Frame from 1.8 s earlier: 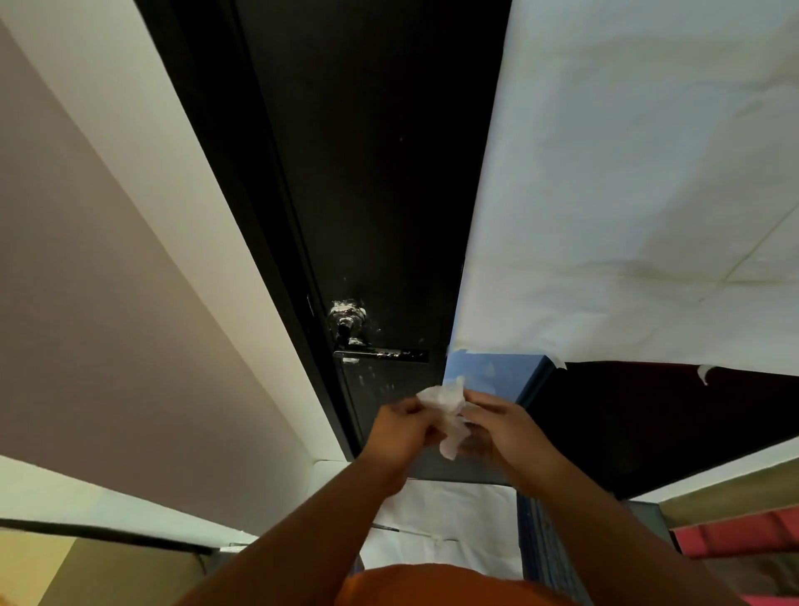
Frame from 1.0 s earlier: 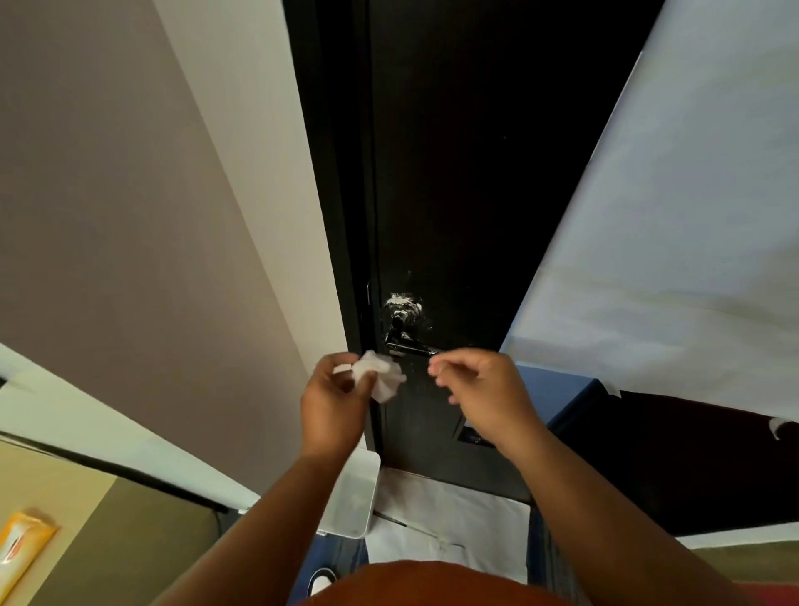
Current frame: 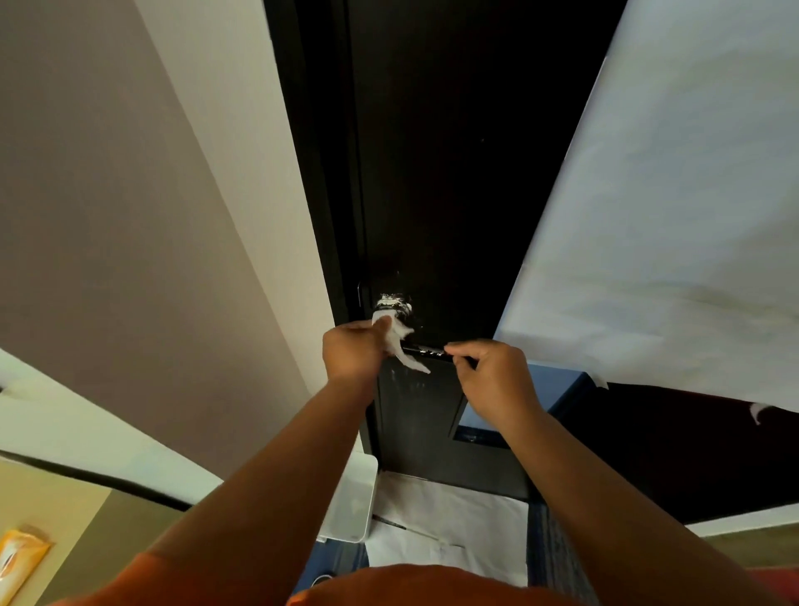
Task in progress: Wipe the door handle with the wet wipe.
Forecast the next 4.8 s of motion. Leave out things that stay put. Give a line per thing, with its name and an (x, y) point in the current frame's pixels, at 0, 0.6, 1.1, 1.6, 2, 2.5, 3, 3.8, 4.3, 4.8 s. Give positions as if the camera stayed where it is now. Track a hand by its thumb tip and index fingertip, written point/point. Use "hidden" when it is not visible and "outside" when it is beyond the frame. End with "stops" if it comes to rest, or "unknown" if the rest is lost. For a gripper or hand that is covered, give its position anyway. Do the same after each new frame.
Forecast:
white wet wipe: (396, 337) (391, 348) (395, 337) (398, 328) (396, 327) (397, 326) (398, 321) (396, 322) (402, 415) (445, 435)
left hand: (388, 320)/(384, 328) (384, 333)/(387, 337) (384, 328)/(383, 330) (387, 315)/(387, 318) (384, 318)/(388, 322) (385, 318)/(391, 321) (386, 314)/(390, 317) (381, 315)/(388, 321) (398, 399)/(413, 408) (427, 409)/(435, 403)
right hand: (457, 358)/(447, 347) (457, 358)/(447, 347) (458, 359)/(447, 347) (455, 360)/(445, 348) (455, 360)/(445, 348) (455, 360)/(445, 348) (455, 362)/(445, 347) (453, 362)/(445, 347) (468, 375)/(478, 354) (449, 418)/(458, 394)

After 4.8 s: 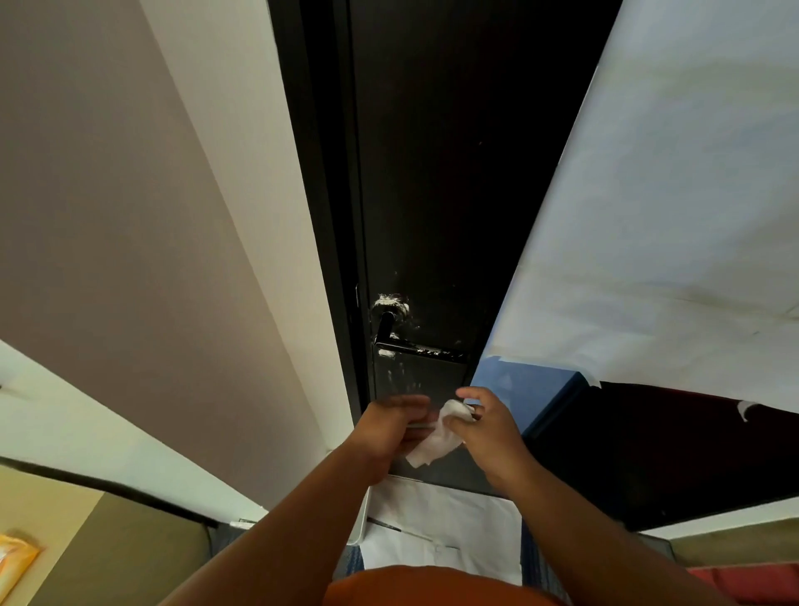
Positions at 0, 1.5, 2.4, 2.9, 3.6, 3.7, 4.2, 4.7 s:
white wet wipe: (442, 434) (396, 341) (379, 319) (386, 324) (396, 338) (399, 346) (391, 327) (382, 321)
left hand: (424, 408)/(431, 402) (378, 337)/(380, 337) (376, 342)/(380, 338) (378, 341)/(381, 339) (373, 348)/(379, 339) stops
right hand: (446, 417)/(454, 394) (393, 329)/(393, 319) (380, 355)/(382, 310) (382, 349)/(386, 308) (374, 351)/(386, 346) (383, 346)/(393, 349) (365, 338)/(389, 350) (374, 345)/(386, 319)

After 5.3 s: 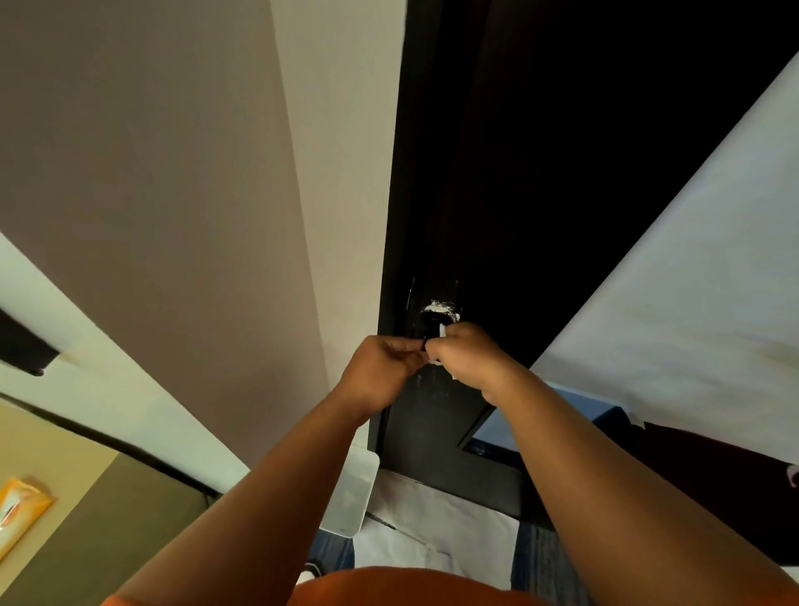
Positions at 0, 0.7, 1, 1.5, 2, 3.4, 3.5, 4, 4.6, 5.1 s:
white wet wipe: (443, 332) (431, 378) (431, 415) (428, 361) (432, 347) (450, 323) (435, 329) (429, 362) (466, 417) (480, 418)
left hand: (421, 353)/(429, 342) (424, 381)/(432, 387) (426, 405)/(430, 409) (425, 339)/(425, 342) (437, 329)/(434, 328) (444, 324)/(442, 328) (443, 324)/(442, 328) (435, 334)/(446, 330) (470, 404)/(479, 407) (478, 412)/(477, 402)
right hand: (429, 353)/(440, 353) (431, 384)/(435, 365) (430, 402)/(432, 406) (492, 371)/(492, 359) (493, 384)/(493, 360) (496, 383)/(495, 359) (496, 384)/(496, 358) (498, 383)/(497, 359) (485, 400)/(493, 388) (501, 411)/(500, 398)

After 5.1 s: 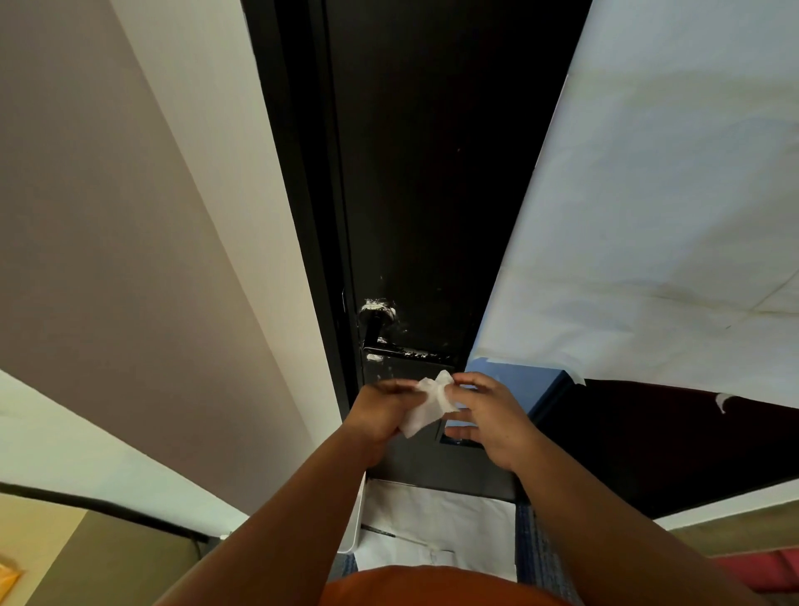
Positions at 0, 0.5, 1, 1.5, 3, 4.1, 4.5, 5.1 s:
white wet wipe: (428, 402) (487, 356) (402, 331) (391, 320) (361, 308) (364, 306) (377, 311) (378, 313)
left hand: (425, 397)/(425, 388) (356, 354)/(364, 351) (365, 340)/(365, 337) (367, 342)/(366, 338) (363, 350)/(369, 345) (362, 353)/(368, 346) (366, 345)/(368, 343) (367, 345)/(367, 343)
right hand: (445, 392)/(444, 380) (493, 349)/(499, 341) (396, 326)/(405, 312) (395, 323)/(395, 307) (365, 341)/(350, 305) (365, 336)/(357, 298) (380, 349)/(375, 304) (386, 345)/(384, 307)

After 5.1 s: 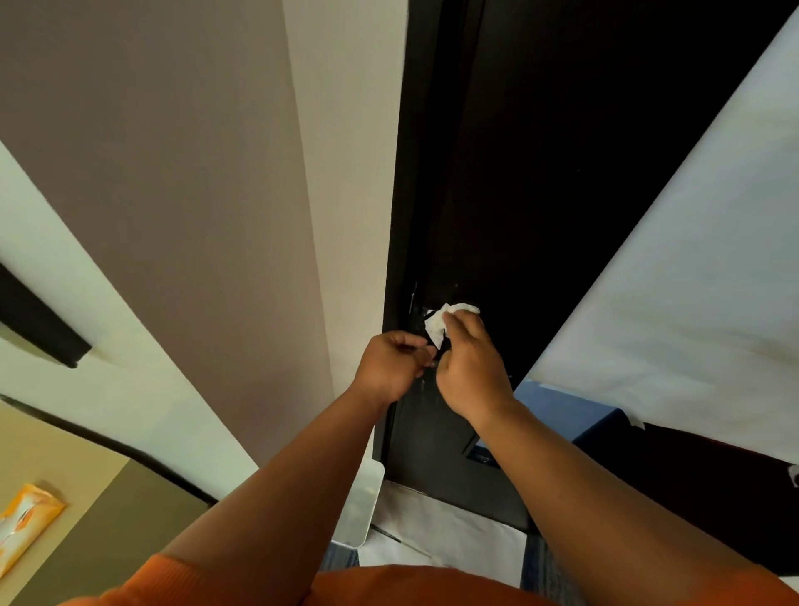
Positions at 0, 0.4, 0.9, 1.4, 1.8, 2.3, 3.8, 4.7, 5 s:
white wet wipe: (444, 320) (450, 329) (450, 322) (450, 314) (432, 296) (430, 312) (426, 335) (436, 316) (431, 320)
left hand: (430, 350)/(429, 348) (431, 350)/(430, 345) (429, 349)/(429, 344) (430, 350)/(429, 346) (425, 359)/(437, 368) (401, 355)/(413, 354) (428, 325)/(430, 325) (437, 317)/(439, 312) (431, 313)/(432, 320)
right hand: (448, 353)/(450, 315) (460, 348)/(456, 320) (444, 342)/(445, 361) (451, 334)/(450, 301) (423, 334)/(417, 308) (441, 334)/(423, 308) (499, 375)/(486, 361) stops

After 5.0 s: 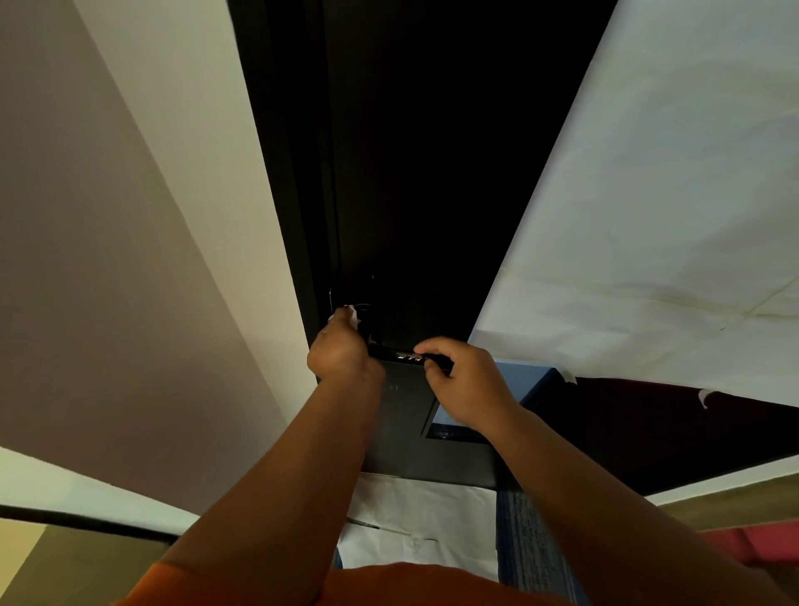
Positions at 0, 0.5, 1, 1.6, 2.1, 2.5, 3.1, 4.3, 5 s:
white wet wipe: (353, 316) (335, 316) (335, 323) (347, 320) (351, 318) (349, 324) (351, 316) (394, 323) (399, 436)
left hand: (353, 309)/(354, 317) (354, 312)/(356, 312) (354, 322)/(359, 325) (347, 325)/(344, 318) (358, 316)/(354, 323) (353, 320)/(354, 317) (353, 314)/(355, 318) (405, 332)/(413, 337) (392, 405)/(397, 409)
right hand: (428, 363)/(415, 348) (429, 362)/(416, 346) (428, 364)/(416, 348) (429, 364)/(416, 347) (430, 365)/(417, 347) (425, 364)/(412, 346) (427, 365)/(416, 345) (444, 360)/(439, 334) (405, 417)/(399, 402)

